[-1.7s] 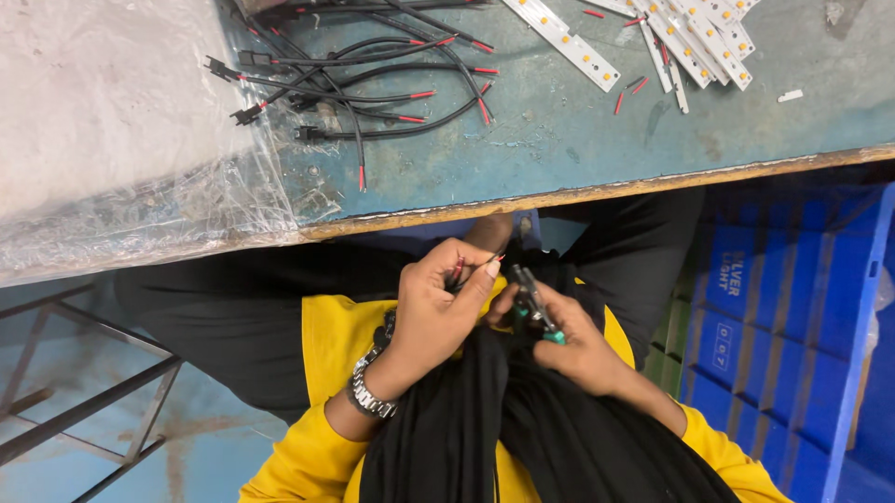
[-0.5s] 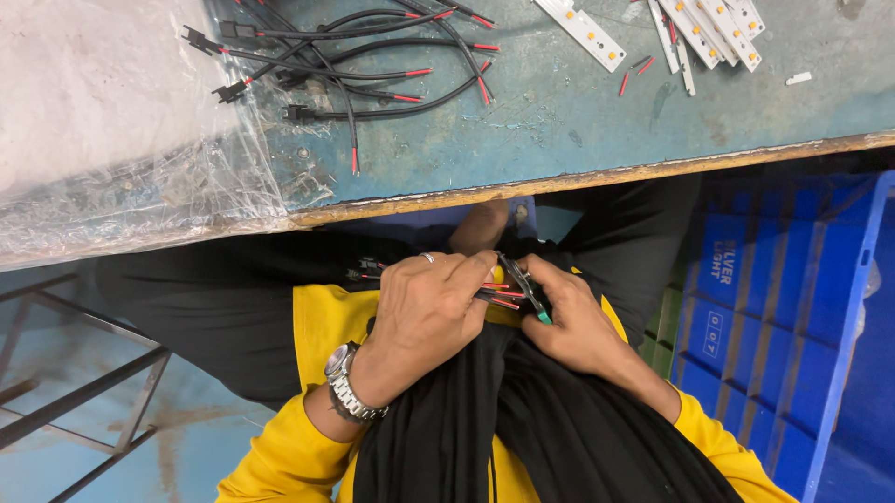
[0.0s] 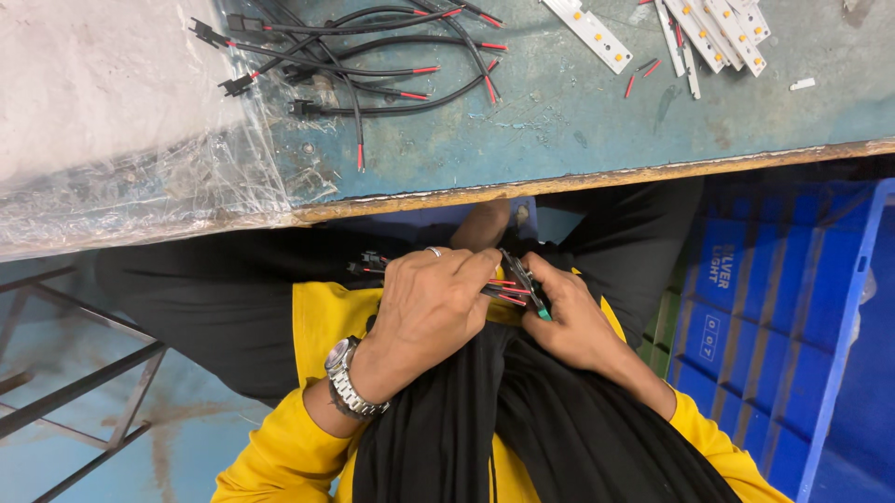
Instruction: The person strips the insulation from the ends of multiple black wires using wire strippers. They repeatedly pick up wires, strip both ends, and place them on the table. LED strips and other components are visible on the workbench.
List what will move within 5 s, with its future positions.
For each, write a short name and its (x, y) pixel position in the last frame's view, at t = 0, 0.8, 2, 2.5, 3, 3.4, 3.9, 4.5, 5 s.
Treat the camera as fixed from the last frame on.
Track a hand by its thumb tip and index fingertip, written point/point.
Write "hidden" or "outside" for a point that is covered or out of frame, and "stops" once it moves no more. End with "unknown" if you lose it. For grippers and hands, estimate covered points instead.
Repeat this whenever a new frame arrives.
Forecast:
green-handled wire strippers: (524, 285) (666, 262) (535, 253) (535, 255) (533, 253) (535, 253) (548, 274) (569, 267) (561, 291)
bunch of black wires: (454, 282) (441, 291) (342, 42) outside outside outside (388, 235) (430, 255) (436, 258)
left hand: (477, 286)/(492, 255) (475, 277)/(472, 274) (360, 74)/(353, 59) outside outside outside (394, 230)/(401, 240) (464, 242)/(465, 244) (469, 241)/(470, 241)
right hand: (534, 316)/(526, 287) (672, 264)/(655, 220) (527, 252)/(501, 215) (523, 257)/(499, 222) (520, 263)/(499, 227) (523, 271)/(504, 220) (546, 311)/(523, 232) (534, 313)/(537, 235) (532, 328)/(529, 255)

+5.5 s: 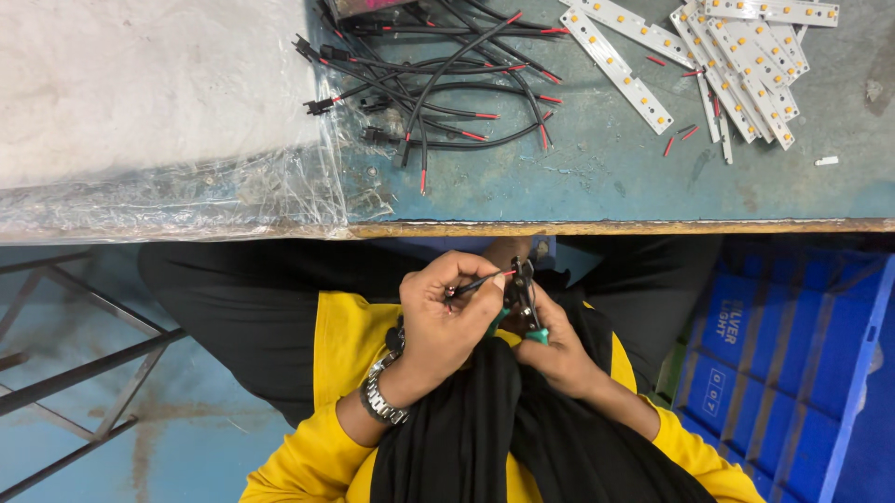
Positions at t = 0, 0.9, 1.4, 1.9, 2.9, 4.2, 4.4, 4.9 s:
green-handled wire strippers: (523, 300) (520, 309) (520, 308) (539, 322) (530, 318) (529, 322) (530, 320) (624, 318)
bunch of black wires: (456, 292) (456, 298) (458, 293) (471, 311) (461, 302) (467, 300) (467, 300) (440, 309)
left hand: (500, 276)/(497, 276) (502, 283)/(501, 277) (503, 284)/(505, 279) (519, 300)/(520, 290) (503, 291)/(505, 288) (513, 294)/(513, 291) (509, 295)/(507, 293) (477, 281)/(477, 281)
right hand: (523, 350)/(503, 281) (515, 332)/(499, 288) (519, 335)/(502, 297) (526, 351)/(527, 324) (532, 370)/(506, 299) (525, 365)/(506, 330) (526, 365)/(517, 341) (597, 355)/(594, 302)

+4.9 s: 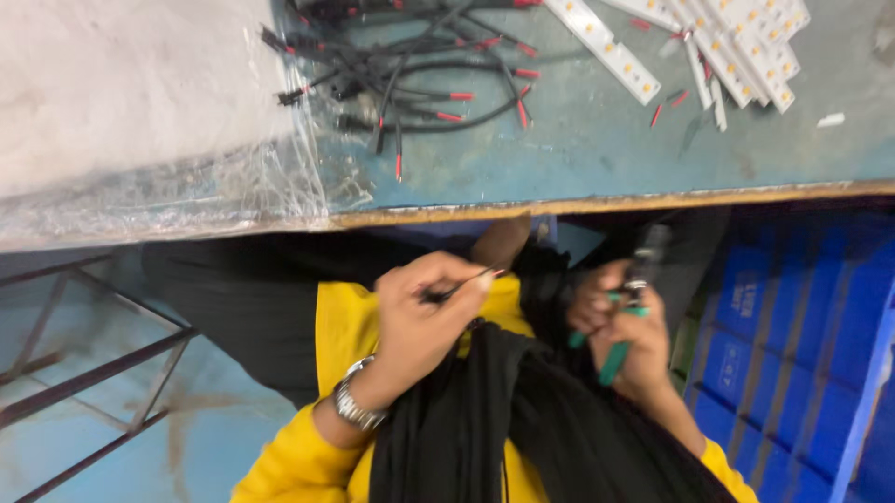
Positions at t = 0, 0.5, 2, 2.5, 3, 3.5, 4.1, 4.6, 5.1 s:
green-handled wire strippers: (629, 296) (541, 304) (535, 302) (535, 305) (533, 306) (542, 309) (560, 279) (595, 278) (583, 284)
bunch of black wires: (439, 295) (451, 280) (452, 302) (453, 303) (454, 305) (459, 307) (464, 277) (472, 268) (473, 271)
left hand: (475, 265)/(475, 265) (495, 268)/(498, 267) (506, 292)/(507, 268) (503, 288)/(507, 266) (501, 291)/(506, 267) (505, 297)/(507, 281) (511, 272)/(515, 271) (490, 260)/(501, 256) (503, 264)/(517, 260)
right hand: (602, 334)/(598, 281) (545, 355)/(504, 304) (541, 352)/(509, 286) (540, 342)/(515, 294) (536, 340)/(523, 307) (543, 345)/(541, 321) (572, 256)/(539, 240) (628, 286)/(581, 238) (564, 321)/(552, 268)

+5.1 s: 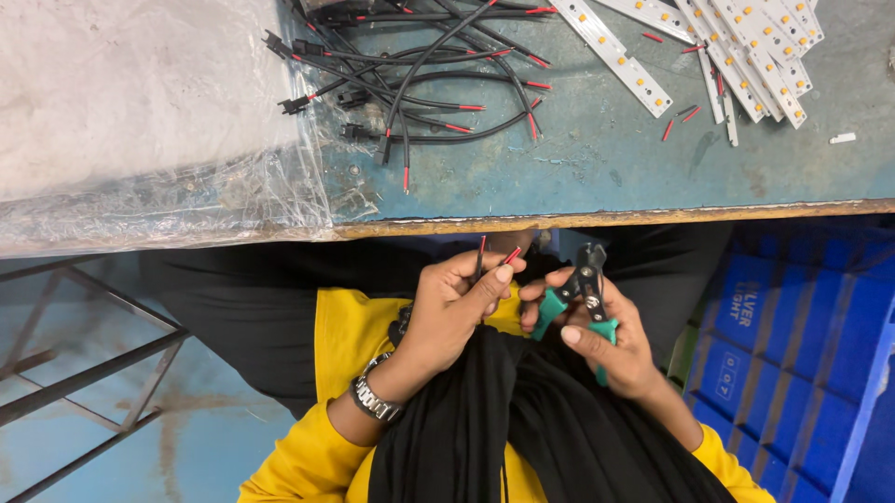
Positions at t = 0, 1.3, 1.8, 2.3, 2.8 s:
green-handled wire strippers: (585, 293) (534, 290) (531, 299) stops
right hand: (566, 330)/(554, 276) (531, 344)/(509, 278) (536, 349)/(508, 279) (530, 330)/(512, 281) (530, 331)/(512, 283)

